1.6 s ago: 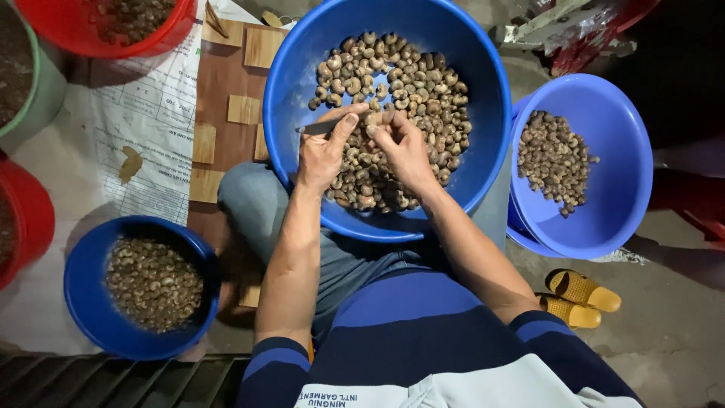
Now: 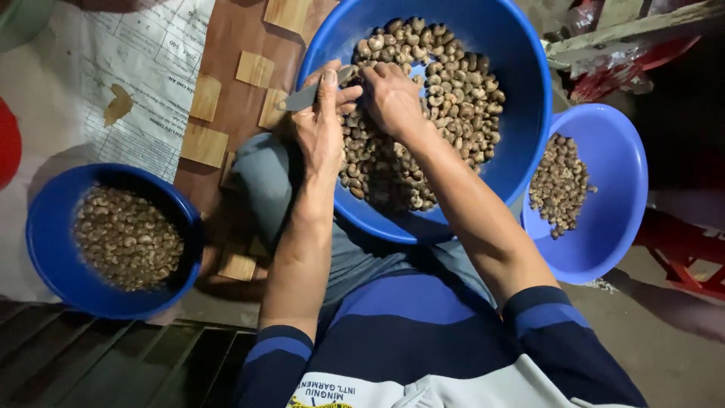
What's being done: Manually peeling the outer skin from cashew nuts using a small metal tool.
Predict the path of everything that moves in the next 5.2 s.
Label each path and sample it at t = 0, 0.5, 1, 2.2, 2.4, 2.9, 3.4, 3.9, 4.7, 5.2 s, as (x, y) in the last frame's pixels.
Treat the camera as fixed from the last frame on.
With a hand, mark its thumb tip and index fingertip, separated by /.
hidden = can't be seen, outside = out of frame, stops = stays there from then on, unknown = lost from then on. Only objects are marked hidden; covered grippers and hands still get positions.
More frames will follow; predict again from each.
small metal peeling knife: (317, 91) (323, 94) (369, 112) (387, 119) (389, 122) (388, 123) (328, 92) (305, 93) (302, 91) (331, 95)
cashew nut: hidden (385, 91) (406, 109) (424, 116) (426, 120) (427, 122) (584, 149) hidden hidden hidden
left hand: (328, 76)/(337, 65) (339, 81)/(351, 71) (398, 102)/(407, 92) (414, 114)/(423, 107) (418, 118)/(425, 111) (416, 118)/(425, 111) (344, 78)/(351, 69) (321, 77)/(323, 64) (321, 77)/(329, 63) (349, 81)/(356, 73)
right hand: (374, 87)/(368, 73) (382, 97)/(380, 92) (405, 119)/(411, 89) (419, 124)/(424, 94) (421, 126)/(424, 96) (418, 133)/(424, 108) (573, 149)/(589, 143) (518, 105)/(528, 89) (384, 93)/(385, 71) (394, 107)/(399, 98)

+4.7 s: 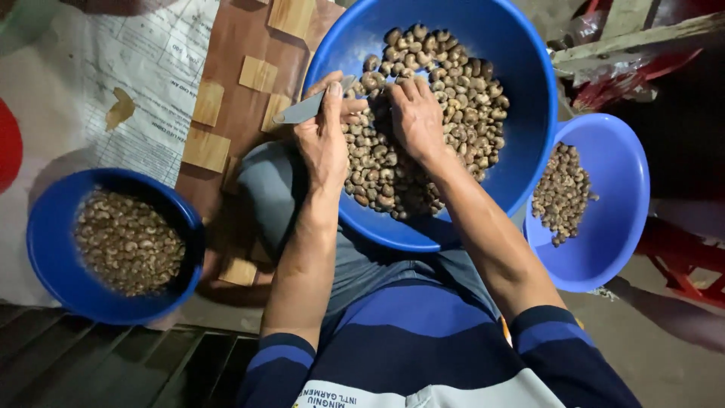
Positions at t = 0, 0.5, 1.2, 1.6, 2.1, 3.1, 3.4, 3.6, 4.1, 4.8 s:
small metal peeling knife: (314, 103) (342, 106) (386, 121) (392, 127) (395, 131) (394, 132) (395, 134) (396, 135) (394, 135) (377, 120)
cashew nut: hidden hidden (422, 115) (429, 123) (433, 129) (438, 127) (439, 130) (440, 128) (437, 134) (523, 136)
left hand: (334, 90)/(342, 76) (361, 93)/(367, 84) (416, 117)/(423, 109) (421, 122)/(429, 115) (423, 126)/(435, 119) (423, 126)/(437, 119) (427, 129)/(440, 120) (427, 129)/(440, 120) (425, 129)/(438, 120) (399, 114)/(406, 106)
right hand: (392, 103)/(394, 80) (402, 116)/(407, 107) (429, 123)/(428, 106) (433, 129)/(434, 115) (430, 135)/(442, 116) (438, 135)/(442, 115) (436, 136)/(443, 115) (442, 132)/(445, 114) (434, 141)/(454, 111) (514, 143)/(532, 124)

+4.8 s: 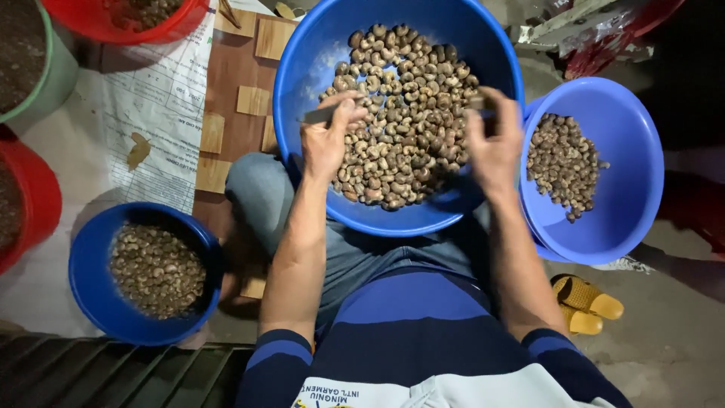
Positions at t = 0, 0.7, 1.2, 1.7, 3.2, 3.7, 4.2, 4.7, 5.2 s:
small metal peeling knife: (331, 112) (310, 105) (287, 103) (288, 103) (344, 116) (341, 119) (342, 120) (338, 117) (334, 116)
left hand: (350, 103)/(356, 95) (325, 94)/(333, 82) (297, 91)/(301, 76) (301, 89)/(308, 77) (364, 107)/(375, 97) (366, 109)/(375, 100) (370, 112)/(379, 103) (365, 109)/(376, 99) (359, 105)/(370, 95)
right hand: (470, 113)/(480, 91) (546, 125)/(555, 112) (363, 103)/(373, 96) (341, 89)/(329, 69) (373, 114)/(382, 96) (374, 116)/(385, 100) (378, 120)/(387, 106) (381, 116)/(377, 113) (391, 113)/(377, 114)

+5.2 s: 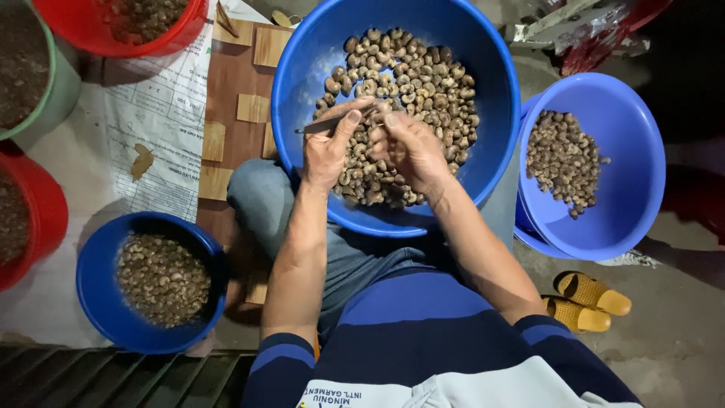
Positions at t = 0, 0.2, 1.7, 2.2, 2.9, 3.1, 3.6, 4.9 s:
small metal peeling knife: (333, 122) (318, 116) (276, 114) (280, 112) (331, 118) (333, 119) (343, 122) (339, 120)
cashew nut: (382, 109) (481, 92) hidden hidden hidden hidden hidden hidden
cashew nut: hidden hidden hidden (345, 85) (366, 105) (369, 105) (374, 110) (371, 113)
left hand: (358, 111)/(368, 100) (337, 103)/(343, 92) (282, 98)/(293, 86) (287, 96)/(298, 85) (347, 104)/(357, 93) (351, 106)/(361, 96) (361, 111)/(371, 100) (357, 109)/(368, 101)
right hand: (389, 117)/(376, 119) (480, 101)/(482, 90) (349, 93)/(336, 73) (347, 95)/(344, 90) (371, 109)/(374, 91) (371, 112)/(374, 94) (373, 114)/(378, 95) (372, 122)/(375, 109)

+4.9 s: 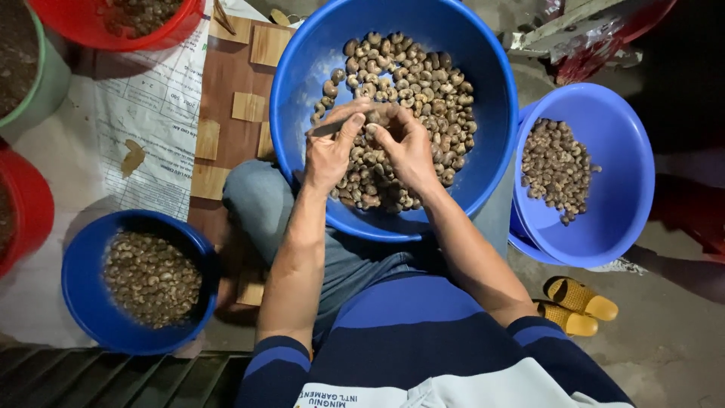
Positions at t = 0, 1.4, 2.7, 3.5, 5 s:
small metal peeling knife: (341, 125) (309, 114) (287, 110) (338, 120) (345, 126)
left hand: (359, 114)/(370, 106) (322, 99)/(331, 91) (299, 96)/(309, 83) (356, 106)/(366, 96) (363, 115)/(374, 102)
right hand: (373, 127)/(376, 114) (523, 180)/(533, 182) (341, 95)/(330, 85) (377, 119)/(379, 101) (388, 119)/(390, 102)

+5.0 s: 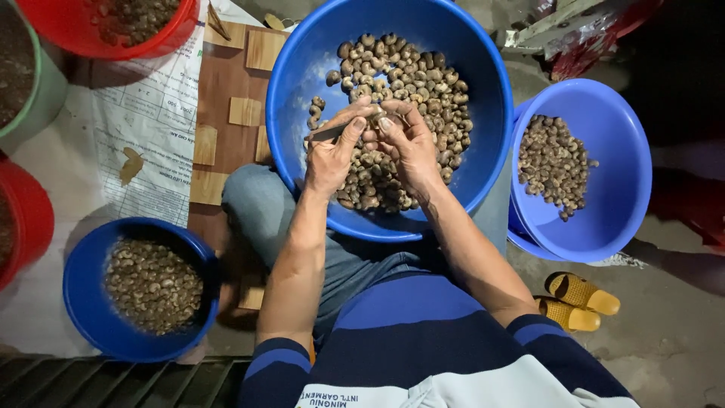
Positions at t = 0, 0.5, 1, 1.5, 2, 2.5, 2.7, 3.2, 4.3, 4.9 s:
left hand: (359, 118)/(369, 104) (365, 119)/(377, 108) (363, 119)/(374, 107) (365, 121)/(375, 109) (364, 122)/(374, 109) (357, 121)/(369, 108) (357, 120)/(369, 109) (355, 118)/(365, 106) (372, 125)/(382, 116) (376, 130)/(385, 122)
right hand: (384, 121)/(385, 104) (382, 121)/(385, 105) (382, 124)/(385, 109) (384, 122)/(382, 111) (391, 119)/(388, 112) (389, 122)/(386, 112) (387, 121)/(382, 110) (384, 123)/(377, 111) (386, 142)/(389, 105) (390, 141)/(392, 97)

